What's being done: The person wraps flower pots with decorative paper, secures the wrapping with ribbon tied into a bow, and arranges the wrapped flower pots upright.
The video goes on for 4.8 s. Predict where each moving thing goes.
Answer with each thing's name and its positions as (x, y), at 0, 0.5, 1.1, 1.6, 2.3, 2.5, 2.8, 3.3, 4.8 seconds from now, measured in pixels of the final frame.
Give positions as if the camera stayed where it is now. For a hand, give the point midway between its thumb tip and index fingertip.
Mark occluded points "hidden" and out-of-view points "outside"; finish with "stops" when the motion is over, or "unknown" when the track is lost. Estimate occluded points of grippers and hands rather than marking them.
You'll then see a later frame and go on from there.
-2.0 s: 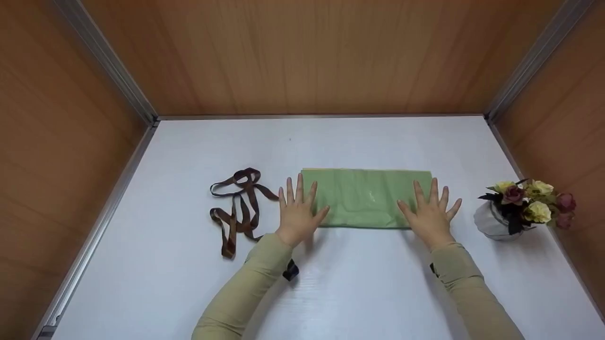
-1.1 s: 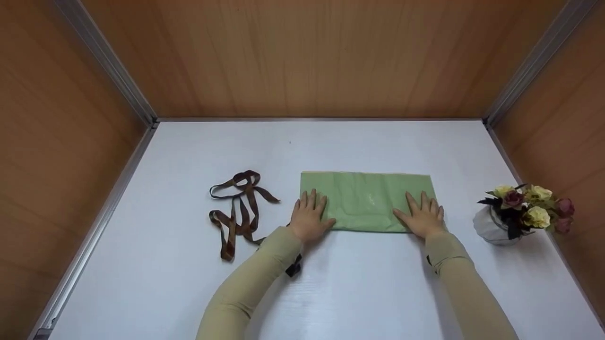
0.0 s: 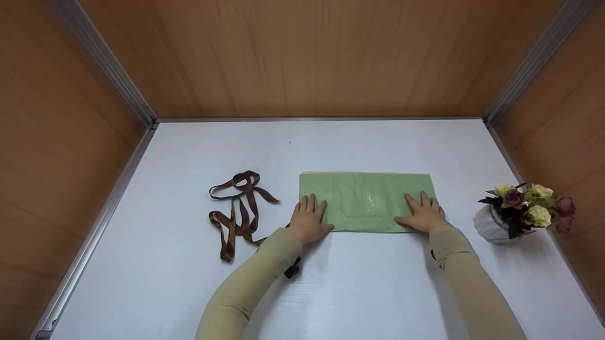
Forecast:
green and tan wrapping paper: (367, 202) (367, 202) (363, 202) (363, 215) (358, 212) (362, 214) (371, 216) (377, 220) (413, 229)
left hand: (325, 213) (331, 219) (319, 213) (311, 209) (331, 222) (334, 223) (339, 225) (348, 236) unknown
right hand: (397, 206) (396, 207) (385, 215) (363, 227) (360, 225) (369, 223) (376, 229) (383, 230) (418, 239)

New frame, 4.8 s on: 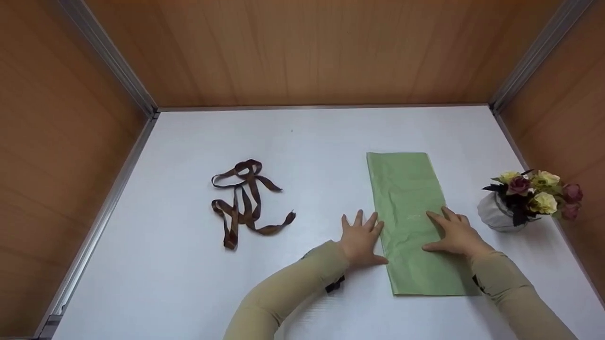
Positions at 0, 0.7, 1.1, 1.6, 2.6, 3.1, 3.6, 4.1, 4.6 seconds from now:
green and tan wrapping paper: (416, 217) (415, 217) (416, 217) (415, 217) (418, 214) (419, 216) (410, 216) (393, 223) (385, 222)
right hand: (421, 227) (437, 212) (441, 209) (442, 212) (445, 204) (441, 201) (412, 192) (379, 197) (406, 213)

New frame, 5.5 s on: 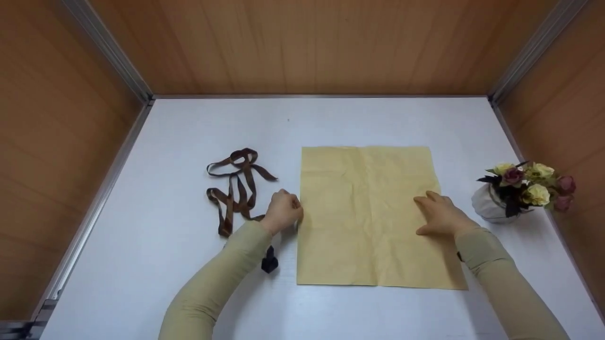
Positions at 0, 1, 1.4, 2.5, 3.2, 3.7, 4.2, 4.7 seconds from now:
white pot of flowers: (514, 193) (514, 193) (514, 193) (516, 192) (516, 193) (515, 194) (500, 179) (443, 169)
left hand: (294, 211) (310, 217) stops
right hand: (411, 215) (411, 215) (418, 193) (502, 205) unknown

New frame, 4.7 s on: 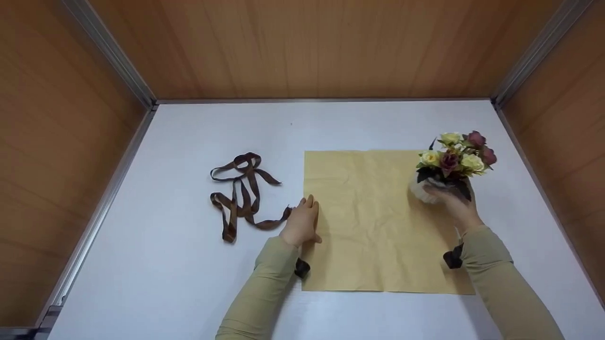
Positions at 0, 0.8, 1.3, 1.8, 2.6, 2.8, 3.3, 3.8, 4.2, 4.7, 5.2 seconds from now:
white pot of flowers: (448, 173) (391, 183) (390, 185) (391, 186) (392, 185) (392, 185) (392, 185) (393, 184) (393, 184) (395, 182) (408, 177)
right hand: (432, 175) (382, 192) (378, 195) (379, 197) (390, 227) (373, 227) (359, 212) (370, 194) (369, 193) (365, 194) (384, 179)

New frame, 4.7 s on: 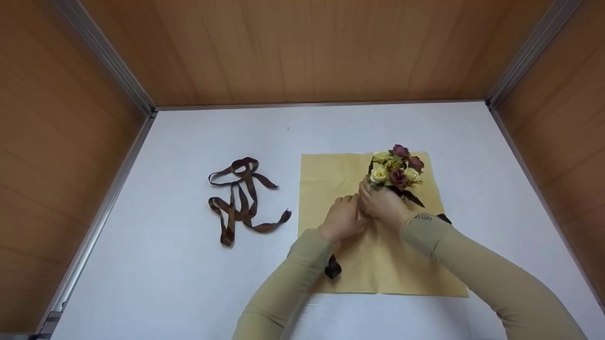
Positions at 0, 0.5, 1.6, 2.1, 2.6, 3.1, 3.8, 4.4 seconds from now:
white pot of flowers: (391, 183) (403, 179) (423, 199) stops
left hand: (357, 207) (368, 193) (390, 193) (396, 197) (398, 197) (396, 198) (359, 193) (314, 192)
right hand: (362, 196) (380, 180) (408, 197) (411, 198) (409, 199) (402, 179) stops

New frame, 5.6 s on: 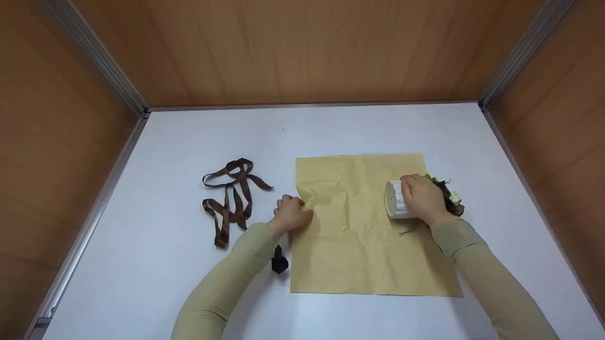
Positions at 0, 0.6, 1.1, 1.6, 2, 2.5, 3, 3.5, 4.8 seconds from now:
green and tan wrapping paper: (368, 219) (367, 220) (367, 219) (371, 218) (377, 216) (396, 213) (403, 212) (407, 213) (424, 211)
left hand: (302, 210) (315, 202) (310, 196) (325, 192) (353, 180) (386, 175) (404, 185) (409, 187) (407, 199)
right hand: (397, 181) (397, 181) (397, 181) (397, 181) (396, 181) (407, 168) (424, 158) (418, 141) (426, 173)

